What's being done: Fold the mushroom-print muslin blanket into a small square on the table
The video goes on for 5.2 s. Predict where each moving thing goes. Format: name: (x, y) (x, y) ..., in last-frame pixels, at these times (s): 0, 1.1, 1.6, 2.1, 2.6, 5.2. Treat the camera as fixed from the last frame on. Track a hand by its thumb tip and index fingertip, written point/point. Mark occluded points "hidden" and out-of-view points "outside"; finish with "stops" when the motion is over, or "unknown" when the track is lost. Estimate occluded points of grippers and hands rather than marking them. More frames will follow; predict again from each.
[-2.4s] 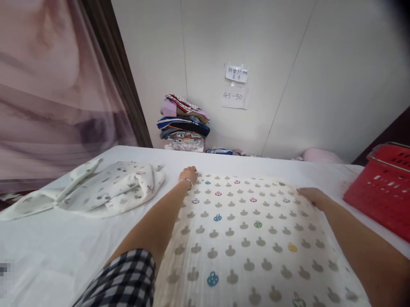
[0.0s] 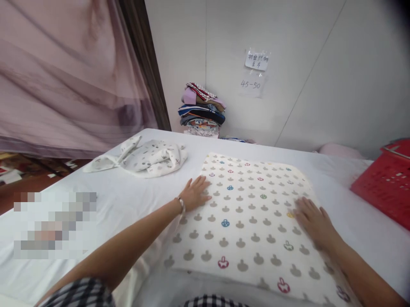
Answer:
mushroom-print muslin blanket: (251, 213) (243, 203) (241, 204) (243, 204) (243, 206) (249, 209)
left hand: (210, 196)/(209, 182) (191, 260)/(202, 242) unknown
right hand: (298, 211)/(297, 200) (398, 305)/(381, 293) (383, 294)/(377, 296) (372, 293)/(376, 301) (383, 294)/(381, 288) (280, 250)/(278, 227)

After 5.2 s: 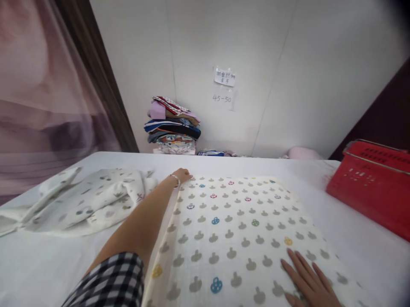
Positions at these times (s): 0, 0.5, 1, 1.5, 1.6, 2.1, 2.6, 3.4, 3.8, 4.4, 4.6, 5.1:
mushroom-print muslin blanket: (242, 239) (242, 236) (239, 236) (237, 235) stops
left hand: (192, 176)/(189, 177) (197, 179)/(195, 172) (206, 190)/(201, 179) stops
right hand: (290, 296)/(281, 263) (291, 296)/(281, 262) (263, 191)/(265, 181) (280, 177)/(278, 175) (293, 178)/(289, 178) (289, 191)/(291, 193) (290, 189)/(292, 191) (289, 188)/(289, 191) (288, 190)/(288, 192) (285, 190)/(288, 192) (284, 188)/(287, 191) (287, 188)/(288, 189)

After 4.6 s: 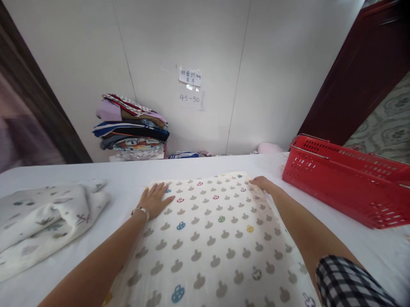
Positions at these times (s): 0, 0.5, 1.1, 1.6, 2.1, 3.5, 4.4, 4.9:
right hand: (249, 182)/(252, 185) (252, 182)/(253, 183) (250, 181)/(252, 183) (248, 178)/(249, 181) (245, 175)/(247, 179) (260, 187)/(261, 190) (258, 187)/(259, 189) (256, 189)/(253, 189)

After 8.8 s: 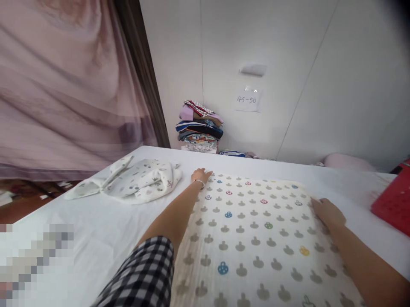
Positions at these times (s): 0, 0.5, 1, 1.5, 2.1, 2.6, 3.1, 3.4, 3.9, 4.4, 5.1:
left hand: (211, 172)/(205, 170) (208, 169)/(205, 169) (209, 168)/(206, 169) (207, 169)/(206, 169) (208, 169)/(206, 169) (208, 170)/(206, 169) (208, 170)/(206, 169) (208, 170)/(206, 169) (209, 170)/(206, 169) (215, 187)/(212, 177) (206, 224)/(207, 207)
right hand: (314, 199)/(317, 203) (315, 198)/(319, 203) (303, 187)/(305, 192) (303, 184)/(306, 190) (305, 189)/(308, 188) (306, 186)/(305, 188) (306, 186)/(304, 187) (301, 186)/(300, 180) (290, 190)/(294, 184) (299, 198)/(301, 190) (337, 260)/(334, 241)

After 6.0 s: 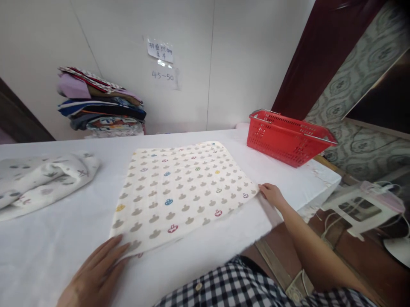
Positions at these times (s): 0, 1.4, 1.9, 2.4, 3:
left hand: (121, 263)/(127, 246) (90, 292)/(120, 255) (99, 281)/(119, 250) (157, 246)/(167, 234) (156, 252)/(167, 238)

